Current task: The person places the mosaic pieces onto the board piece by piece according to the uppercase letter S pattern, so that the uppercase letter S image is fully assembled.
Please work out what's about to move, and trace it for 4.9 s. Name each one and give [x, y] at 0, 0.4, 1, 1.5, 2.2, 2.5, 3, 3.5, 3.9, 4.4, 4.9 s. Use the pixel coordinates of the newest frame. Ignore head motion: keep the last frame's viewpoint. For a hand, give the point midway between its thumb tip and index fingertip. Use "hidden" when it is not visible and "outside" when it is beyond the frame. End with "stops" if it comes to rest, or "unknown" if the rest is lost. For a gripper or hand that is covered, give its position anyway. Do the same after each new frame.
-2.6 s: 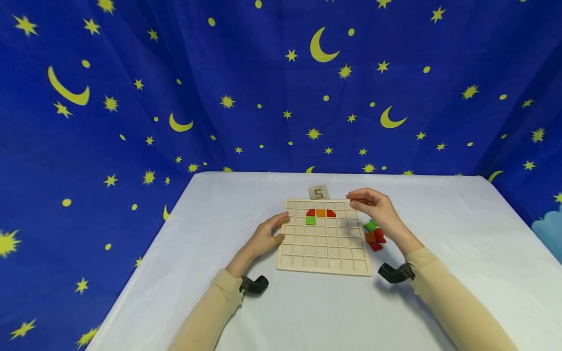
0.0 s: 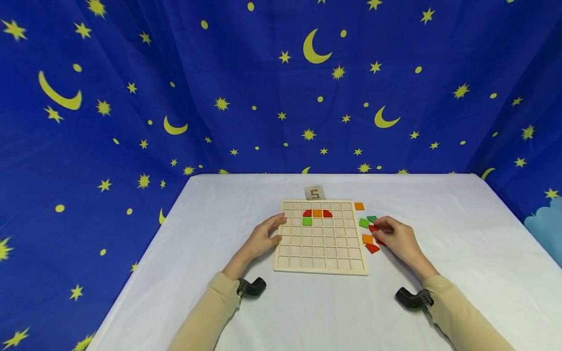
red quarter-circle tile: [373, 228] [376, 221] [343, 212] [312, 221] [306, 229] stops
right hand: [373, 229] [375, 220] [342, 213] [311, 222] [304, 228] [304, 229] [304, 228] [313, 214] [341, 202] [361, 195] [361, 201]

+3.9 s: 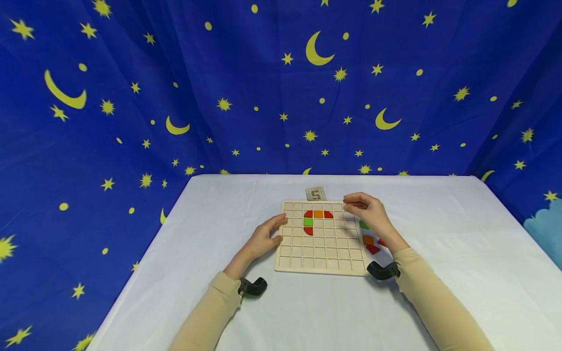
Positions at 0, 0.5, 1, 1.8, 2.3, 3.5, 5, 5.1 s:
orange square tile: [360, 207] [360, 207] [360, 207] [360, 207] [360, 206] [343, 198] [321, 222] [320, 225]
right hand: [342, 203] [362, 196] [362, 202] [361, 206] [362, 203] [344, 197] [323, 221] [322, 223]

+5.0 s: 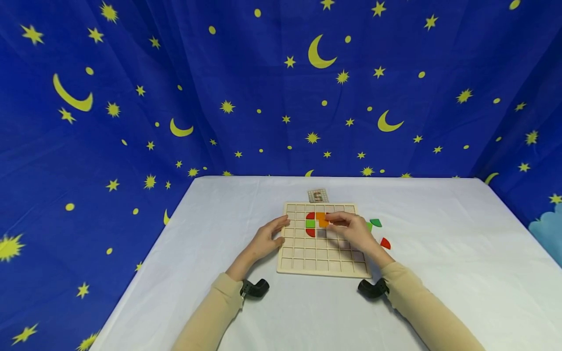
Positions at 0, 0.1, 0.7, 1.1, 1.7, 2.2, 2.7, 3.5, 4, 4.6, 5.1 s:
dark green quarter-circle tile: [376, 222] [376, 222] [376, 222] [376, 222] [376, 222] [376, 222] [376, 222] [369, 220] [364, 221] stops
right hand: [325, 222] [324, 225] [321, 231] [320, 233] [321, 221] [338, 213] [377, 218] [371, 218] [361, 217] stops

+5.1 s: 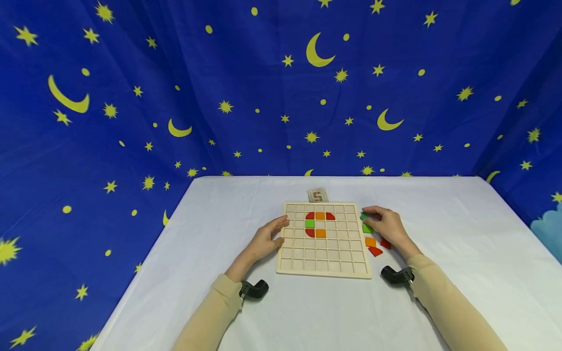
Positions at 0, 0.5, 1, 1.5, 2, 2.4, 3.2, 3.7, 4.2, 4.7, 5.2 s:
dark green quarter-circle tile: [364, 216] [365, 212] [358, 207] [337, 220] [331, 232] stops
right hand: [362, 215] [363, 209] [356, 205] [335, 219] [328, 230] [327, 233] [329, 223] [348, 212] [375, 212] [371, 221] [370, 226]

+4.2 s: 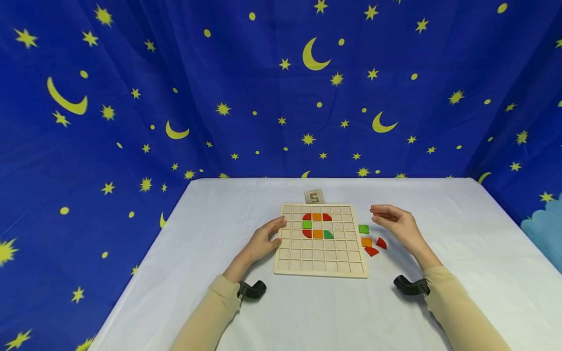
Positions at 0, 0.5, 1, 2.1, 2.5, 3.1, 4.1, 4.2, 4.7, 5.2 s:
light green square tile: [364, 229] [364, 229] [363, 228] [365, 217] [353, 219] [338, 222] [329, 242] stops
right hand: [370, 213] [367, 222] [366, 226] [367, 216] [355, 219] [340, 221] [330, 242] [330, 243] [329, 243] [330, 232]

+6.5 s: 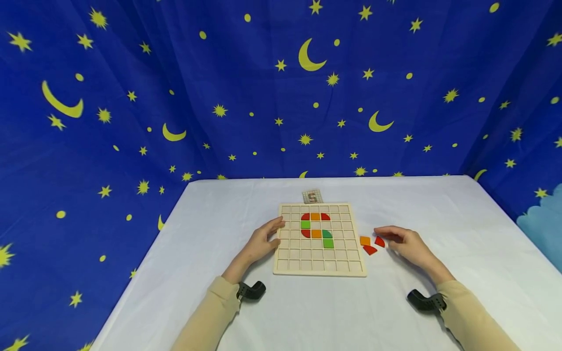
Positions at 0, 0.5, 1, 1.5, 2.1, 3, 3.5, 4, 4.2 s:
red quarter-circle tile: [379, 242] [377, 243] [377, 244] [374, 244] [373, 233] [329, 250] stops
right hand: [380, 237] [377, 240] [374, 243] [372, 243] [371, 233] [326, 249] [324, 254] stops

